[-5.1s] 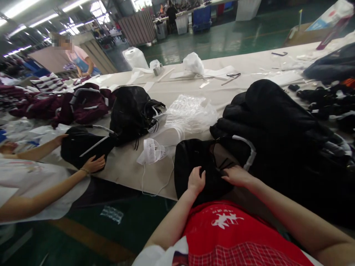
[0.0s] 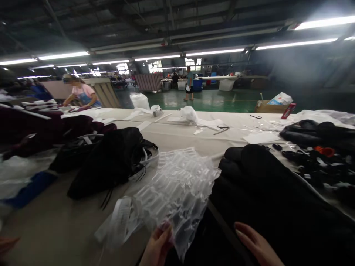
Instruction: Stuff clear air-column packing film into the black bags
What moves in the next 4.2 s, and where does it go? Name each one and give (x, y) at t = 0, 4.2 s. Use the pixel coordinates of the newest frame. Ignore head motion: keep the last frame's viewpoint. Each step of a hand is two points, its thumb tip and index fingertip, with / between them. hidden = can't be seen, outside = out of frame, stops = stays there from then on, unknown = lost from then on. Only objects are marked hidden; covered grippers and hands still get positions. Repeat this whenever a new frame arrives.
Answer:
black bag with white-wrapped handle: (214, 240) (184, 258)
clear air-column packing film: (177, 192) outside
left hand: (172, 230)/(170, 226) outside/(195, 248)
right hand: (239, 236)/(233, 229) outside

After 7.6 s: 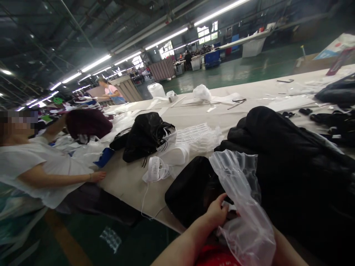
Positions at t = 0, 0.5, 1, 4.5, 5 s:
black bag with white-wrapped handle: (194, 192) (196, 190) (193, 186) (206, 191) (203, 186)
clear air-column packing film: hidden (261, 199) (238, 218) hidden hidden
left hand: (228, 206)/(228, 195) (213, 208)/(200, 189) (198, 192)/(197, 193) (205, 213)/(201, 200) (195, 192)/(197, 188)

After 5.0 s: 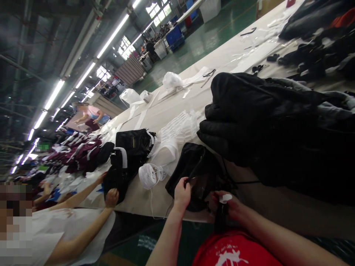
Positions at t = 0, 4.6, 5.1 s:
left hand: (187, 183)/(189, 179) (191, 200)/(191, 185) (191, 198)/(190, 184)

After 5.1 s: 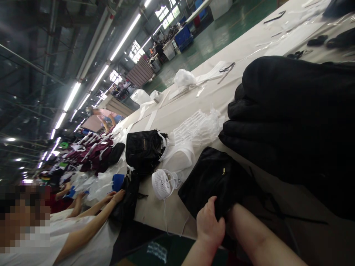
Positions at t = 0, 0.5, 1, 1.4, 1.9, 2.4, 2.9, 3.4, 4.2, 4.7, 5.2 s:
black bag with white-wrapped handle: (215, 185) (217, 184) (221, 186) (221, 188) (222, 183) (236, 167) (223, 162) (234, 173) (238, 169) (237, 170) (255, 177)
left hand: (219, 219)/(215, 198) (227, 215)/(225, 193) (262, 213)/(260, 203) (273, 204)/(268, 198) (258, 219)/(258, 225) (222, 250)/(224, 257) (197, 255)/outside outside (205, 223)/(203, 207) outside/(259, 257) (229, 243)/(234, 240)

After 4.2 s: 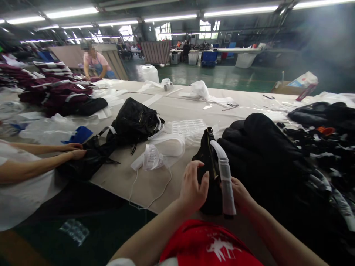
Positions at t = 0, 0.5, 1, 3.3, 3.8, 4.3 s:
black bag with white-wrapped handle: (211, 174) (210, 174) (221, 182) (156, 115) stops
black bag with white-wrapped handle: (277, 155) (277, 155) (277, 155) (277, 155) (280, 155) (243, 177)
left hand: (210, 178)/(208, 172) (224, 216)/(222, 212) (222, 190)/(216, 197) (204, 162)/(202, 164) unknown
right hand: (218, 182)/(217, 182) (221, 174)/(221, 179) (242, 177)/(234, 193) (264, 186)/(257, 185) (273, 147)/(276, 147) (213, 199)/(210, 195)

